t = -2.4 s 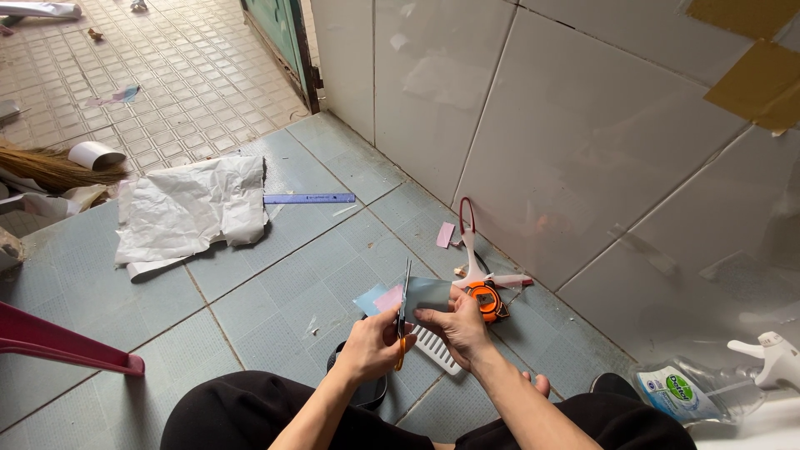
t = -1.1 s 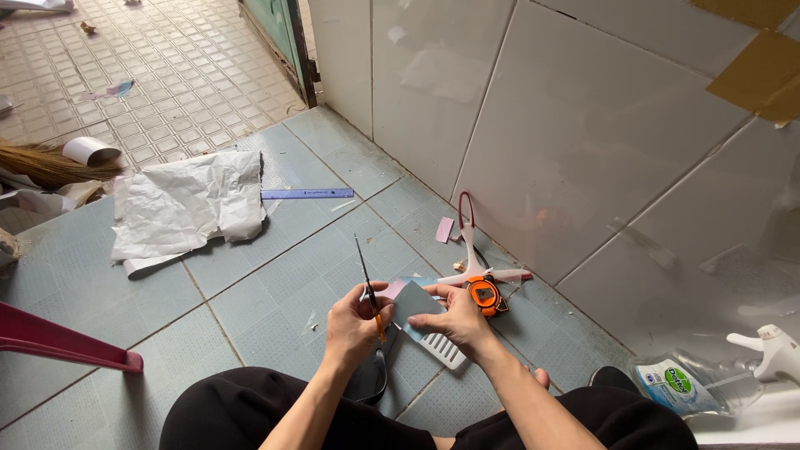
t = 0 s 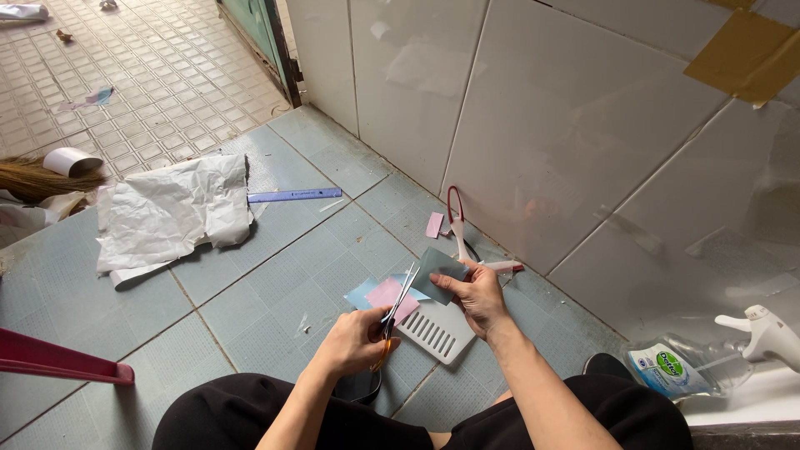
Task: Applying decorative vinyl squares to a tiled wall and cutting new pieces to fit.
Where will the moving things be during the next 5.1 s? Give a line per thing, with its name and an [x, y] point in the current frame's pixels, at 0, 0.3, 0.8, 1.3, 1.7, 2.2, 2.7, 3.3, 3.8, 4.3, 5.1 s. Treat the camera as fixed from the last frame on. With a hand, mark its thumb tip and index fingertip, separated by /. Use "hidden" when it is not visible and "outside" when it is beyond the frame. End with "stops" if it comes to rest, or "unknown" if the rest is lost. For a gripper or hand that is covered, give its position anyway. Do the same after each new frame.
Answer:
left hand: [395, 343]/[396, 310] [395, 346]/[397, 312] [393, 342]/[391, 323] [391, 343]/[391, 327] [396, 344]/[396, 323] [399, 349]/[399, 308] [401, 344]/[399, 304] [400, 340]/[402, 310] stops

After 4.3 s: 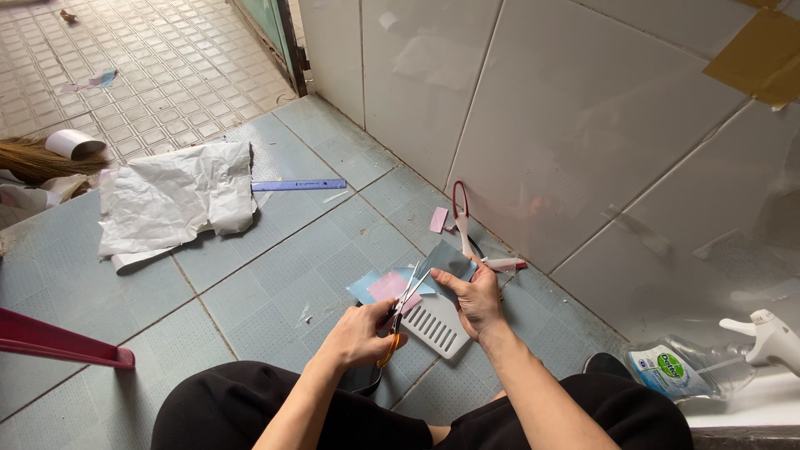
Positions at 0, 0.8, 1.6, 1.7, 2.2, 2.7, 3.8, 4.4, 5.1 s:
orange-handled scissors: [399, 309] [398, 306] [399, 305] [399, 305] [375, 288] [371, 284] [402, 316] [401, 313] [398, 304]
blue-grey vinyl square: [446, 266] [440, 271] [435, 273] [435, 273] [436, 271] [420, 290] [453, 264] [443, 272] [430, 279]
left hand: [403, 341]/[399, 305] [406, 336]/[404, 308] [406, 331]/[401, 313] [406, 332]/[401, 315] [394, 302]/[384, 278] [389, 298]/[384, 279] [405, 345]/[405, 326] [407, 341]/[412, 319] [405, 332]/[403, 318]
right hand: [436, 270]/[444, 260] [429, 275]/[437, 265] [427, 279]/[433, 263] [426, 279]/[432, 264] [432, 274]/[439, 263] [410, 297]/[418, 282] [444, 265]/[457, 258] [431, 274]/[438, 263] [421, 285]/[427, 270]

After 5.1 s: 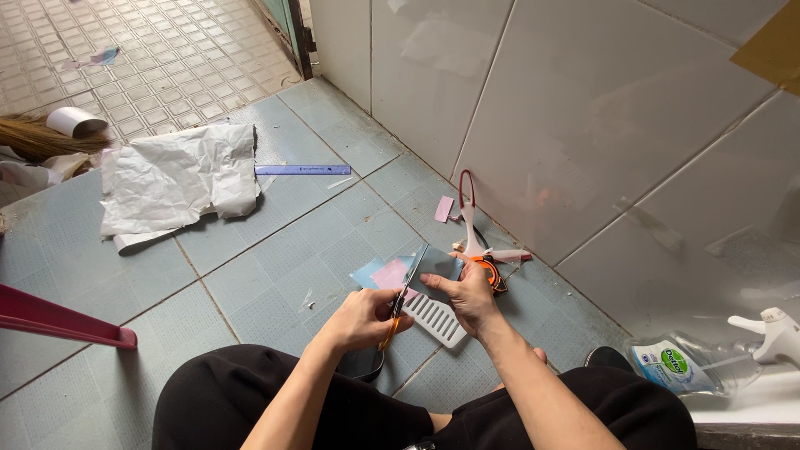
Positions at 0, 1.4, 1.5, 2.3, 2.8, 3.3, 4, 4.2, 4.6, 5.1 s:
left hand: [409, 322]/[407, 308] [406, 319]/[391, 318] [407, 319]/[391, 317] [408, 321]/[390, 317] [410, 318]/[392, 310] [412, 317]/[394, 309] [409, 316]/[392, 309] [408, 315]/[401, 300] stops

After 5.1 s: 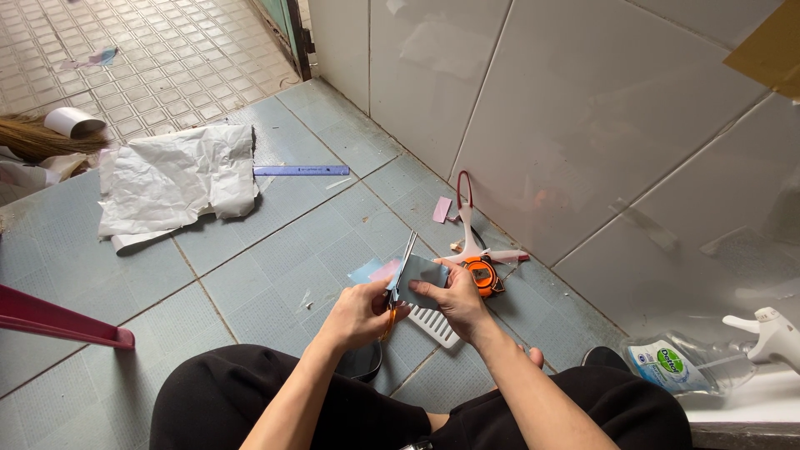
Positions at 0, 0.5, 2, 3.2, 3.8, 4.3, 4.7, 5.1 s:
orange-handled scissors: [394, 289] [377, 273] [408, 300] [408, 299] stops
blue-grey vinyl square: [422, 279] [422, 281] [453, 260] [453, 261] [454, 261] [452, 261] [457, 258] [450, 263]
left hand: [407, 310]/[396, 296] [394, 288]/[380, 257] [407, 335]/[410, 302] [410, 330]/[414, 301] [409, 326]/[400, 317] [411, 321]/[408, 314] [410, 326]/[405, 306] [412, 325]/[404, 303]
right hand: [414, 284]/[418, 271] [413, 286]/[417, 273] [445, 262]/[452, 247] [443, 261]/[453, 243] [443, 263]/[453, 243] [442, 261]/[454, 242] [448, 258]/[460, 241] [438, 265]/[450, 246]

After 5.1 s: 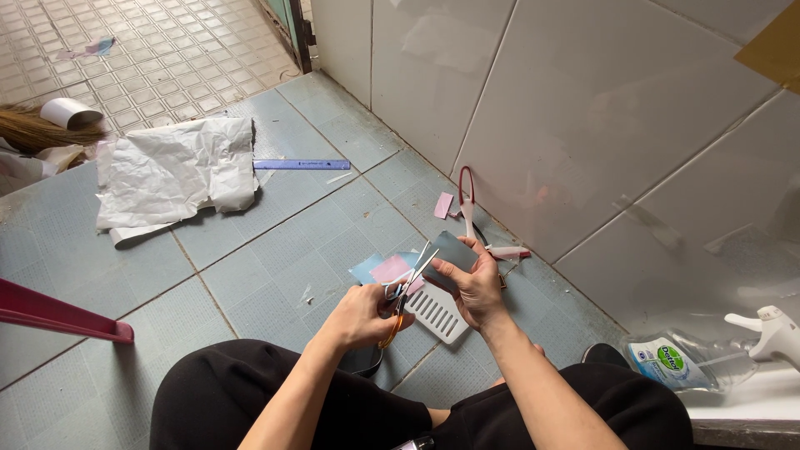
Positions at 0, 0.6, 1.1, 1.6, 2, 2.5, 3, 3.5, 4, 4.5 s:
left hand: [413, 322]/[405, 299] [412, 317]/[393, 310] [411, 317]/[386, 312] [409, 317]/[381, 316] [409, 323]/[389, 313] [409, 320]/[381, 317] [413, 317]/[381, 315] [412, 315]/[381, 316] [411, 313]/[384, 315] [409, 312]/[389, 310]

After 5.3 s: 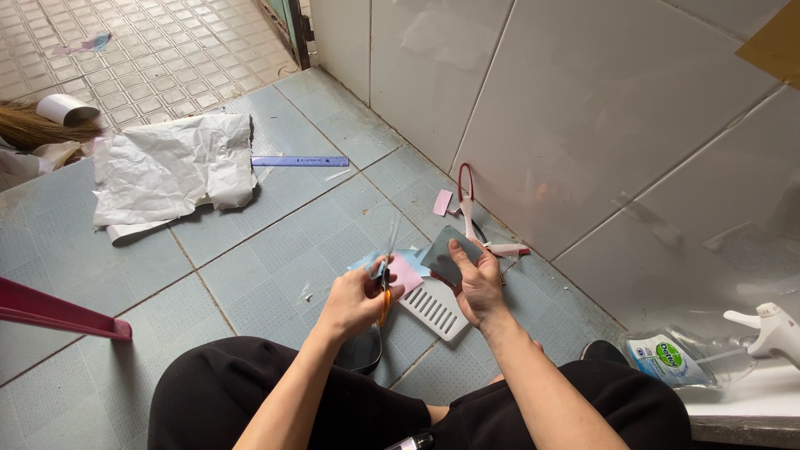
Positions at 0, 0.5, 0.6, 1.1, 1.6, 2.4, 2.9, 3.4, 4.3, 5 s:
orange-handled scissors: [385, 270] [403, 292] [403, 290] [400, 287] [401, 286] [401, 284] [402, 283] [402, 280] [379, 265] [362, 256]
blue-grey vinyl square: [450, 255] [459, 249] [457, 250] [439, 260] [438, 260] [438, 260] [438, 260] [437, 263] [434, 263] [413, 268]
left hand: [400, 289]/[389, 262] [406, 320]/[386, 311] [405, 320]/[382, 315] [410, 311]/[383, 306] [409, 310]/[396, 294] [405, 307]/[411, 280] [407, 309]/[412, 282] [408, 308]/[409, 285] [396, 279]/[387, 251] [385, 270]/[380, 255]
right hand: [454, 242]/[449, 244] [463, 238]/[459, 239] [461, 239]/[457, 240] [442, 249]/[436, 247] [442, 250]/[435, 247] [442, 250]/[436, 248] [441, 250]/[434, 247] [436, 253]/[430, 251] [436, 252]/[430, 252] [418, 290]/[400, 270]

